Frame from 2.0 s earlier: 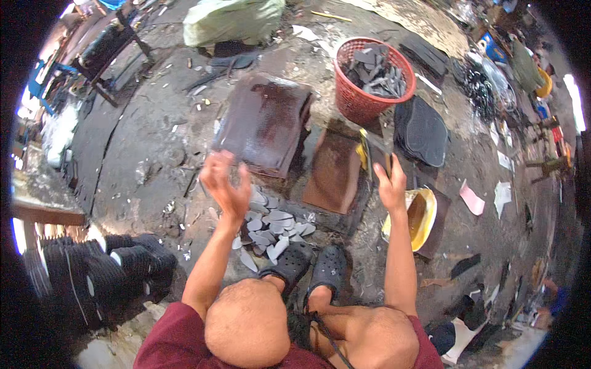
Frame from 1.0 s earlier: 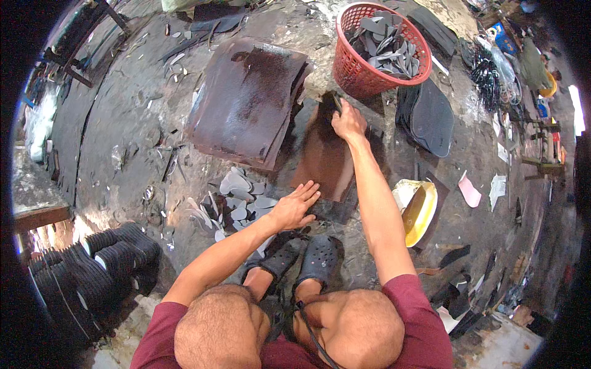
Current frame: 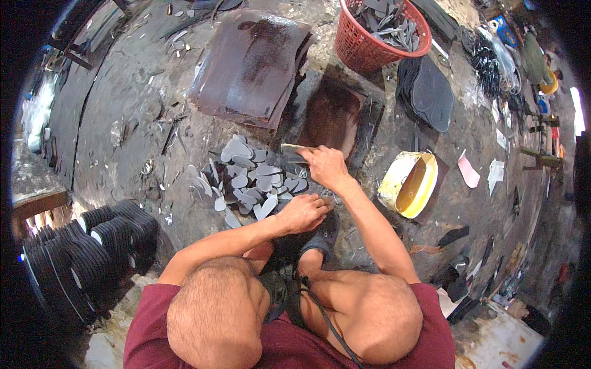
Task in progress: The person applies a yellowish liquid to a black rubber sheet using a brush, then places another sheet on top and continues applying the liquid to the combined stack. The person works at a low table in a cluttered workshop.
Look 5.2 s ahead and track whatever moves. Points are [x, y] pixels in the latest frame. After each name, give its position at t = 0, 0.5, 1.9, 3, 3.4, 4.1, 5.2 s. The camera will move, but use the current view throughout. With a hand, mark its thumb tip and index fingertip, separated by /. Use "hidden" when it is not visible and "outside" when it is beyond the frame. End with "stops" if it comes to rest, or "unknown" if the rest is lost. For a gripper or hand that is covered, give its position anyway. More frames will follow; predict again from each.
flat glue brush: [295, 152] [345, 103] [342, 132] [324, 122] [314, 166] [375, 149] [435, 189]
brown rubber sheet: [331, 120] [331, 120] [331, 120] [331, 120] [331, 120] [334, 123] [353, 120]
left hand: [323, 217]/[331, 206] [322, 200]/[330, 185] [295, 163]/[292, 148] [292, 158]/[286, 147] [292, 152]/[290, 147] [297, 146]/[292, 147] [311, 136]/[299, 124]
right hand: [311, 161]/[301, 150] [355, 118]/[355, 101] [353, 145]/[349, 136] [338, 133]/[329, 123] [328, 175]/[315, 162] [374, 155]/[382, 146] [428, 204]/[437, 188]

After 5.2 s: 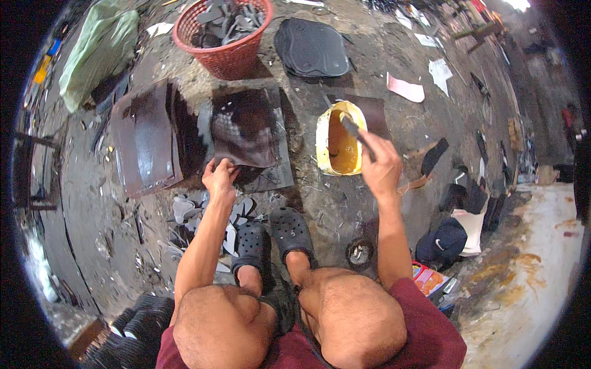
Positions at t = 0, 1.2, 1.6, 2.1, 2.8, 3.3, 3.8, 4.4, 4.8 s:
flat glue brush: [356, 134] [356, 175] stops
brown rubber sheet: [242, 128] [241, 138] [242, 136] [240, 127] [226, 99] [237, 108] [249, 119] [255, 139] [260, 135]
left hand: [229, 160]/[218, 156] [234, 178]/[237, 177] [245, 183]/[240, 181] [247, 187]/[237, 171] [245, 162]/[248, 163] [262, 144]/[252, 132] [268, 146]/[264, 139] [260, 160]/[254, 152] [234, 143]/[240, 143]
right hand: [365, 150]/[363, 130] [354, 188]/[355, 190] [255, 176]/[254, 180] [260, 150]/[259, 151] [269, 92]/[269, 94] [257, 119]/[256, 122] [263, 133]/[262, 134] [268, 152]/[269, 149] [271, 147]/[272, 142]

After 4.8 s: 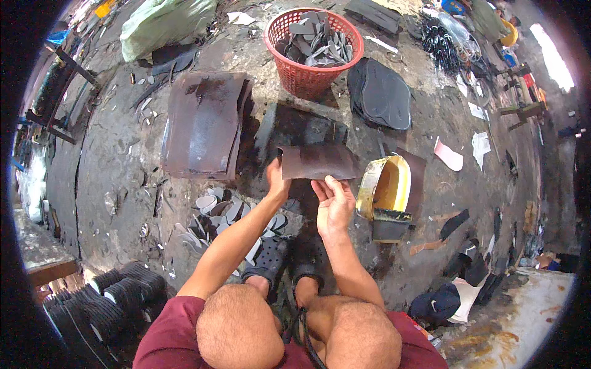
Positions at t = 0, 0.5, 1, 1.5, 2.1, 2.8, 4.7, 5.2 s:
brown rubber sheet: [319, 162] [316, 168] [202, 121] stops
red plastic basket of scraps: [312, 51] [312, 51] [312, 51] [314, 51] [334, 27] [337, 32] stops
stack of black rubber sheets: [380, 94] [380, 94] [380, 94] [380, 94] [380, 94] [378, 95] [343, 127] [295, 165]
left hand: [286, 158]/[291, 160] [296, 167]/[294, 141] [176, 130]/[171, 107] [180, 159]/[173, 139] [307, 159]/[306, 139] [339, 97]/[327, 102] [314, 95]/[316, 108] [269, 148]/[264, 142]
right hand: [329, 178]/[331, 174] [367, 193]/[357, 175] [234, 121]/[238, 114] [323, 70]/[334, 81] [350, 33]/[348, 34] [396, 108]/[407, 115] [365, 140]/[362, 134] [308, 173]/[314, 165]

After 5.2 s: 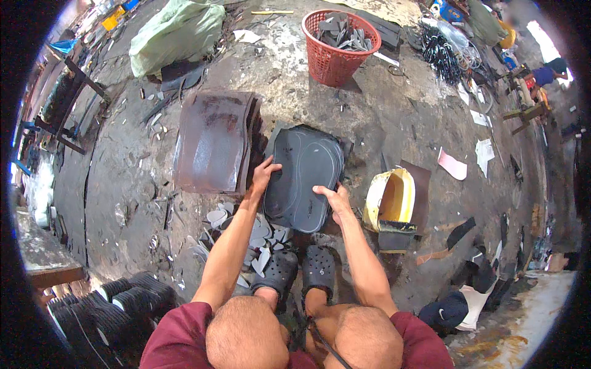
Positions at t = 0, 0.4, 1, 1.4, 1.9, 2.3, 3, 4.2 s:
stack of black rubber sheets: [304, 179] [307, 181] [318, 187] [324, 188] [322, 186] [320, 184] [323, 183] [318, 193]
left hand: [279, 163]/[273, 157] [265, 176]/[260, 174] [293, 198]/[271, 183] [303, 194]/[286, 173] [298, 184]/[284, 173] [298, 185]/[287, 175] [280, 168]/[285, 172] [300, 184]/[288, 172]
right hand: [316, 187]/[322, 179] [330, 200]/[348, 198] [341, 200]/[354, 193] [339, 194]/[357, 186] [338, 185]/[364, 177] [338, 176]/[350, 182] [347, 186]/[340, 181] [340, 195]/[340, 186]

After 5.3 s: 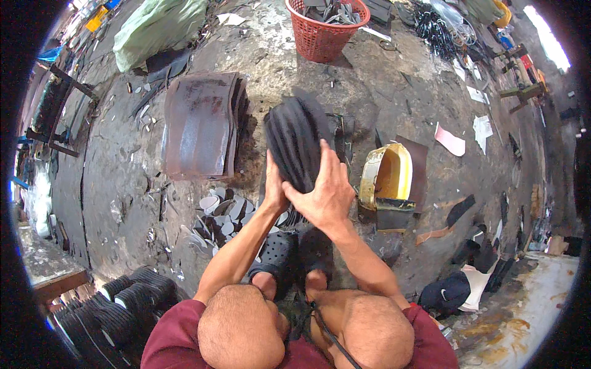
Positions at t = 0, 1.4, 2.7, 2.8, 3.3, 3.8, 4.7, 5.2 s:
stack of black rubber sheets: [299, 143] [310, 158] [305, 161] [302, 161] [305, 161] [312, 161] [306, 159] [306, 159]
left hand: [274, 156]/[287, 144] [290, 164]/[283, 145] [272, 182]/[263, 181] [292, 204]/[292, 216] [292, 179]/[296, 195] [293, 154]/[269, 142] [307, 181]/[304, 157] [304, 208]/[311, 186]
right hand: [292, 184]/[328, 140] [335, 163]/[335, 144] [317, 165]/[343, 142] [314, 129]/[331, 112] [295, 116]/[308, 118] [338, 146]/[354, 143] [319, 166]/[320, 155] [394, 234]/[402, 233]

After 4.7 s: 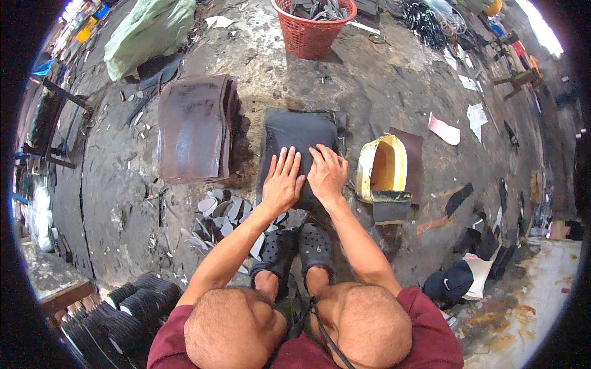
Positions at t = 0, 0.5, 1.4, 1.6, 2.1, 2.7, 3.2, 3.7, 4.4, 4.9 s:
flat glue brush: [391, 208] [391, 208] [397, 169] [390, 168] [411, 213] [311, 129] [306, 131] [251, 189] [249, 172] [265, 200]
left hand: [302, 177]/[297, 154] [300, 204]/[306, 182] [287, 203]/[296, 187] [287, 202]/[295, 186] [288, 203]/[299, 188] [290, 206]/[298, 191] [291, 212]/[298, 194] [289, 214]/[296, 195] [296, 209]/[303, 190] [322, 247]/[334, 234]
right hand: [313, 162]/[313, 151] [393, 224]/[401, 223] [396, 170]/[407, 161] [389, 174]/[400, 164] [416, 214]/[421, 198] [318, 120]/[327, 103] [311, 135]/[320, 114] [272, 178]/[258, 181] [274, 169]/[261, 168] [283, 203]/[271, 196]

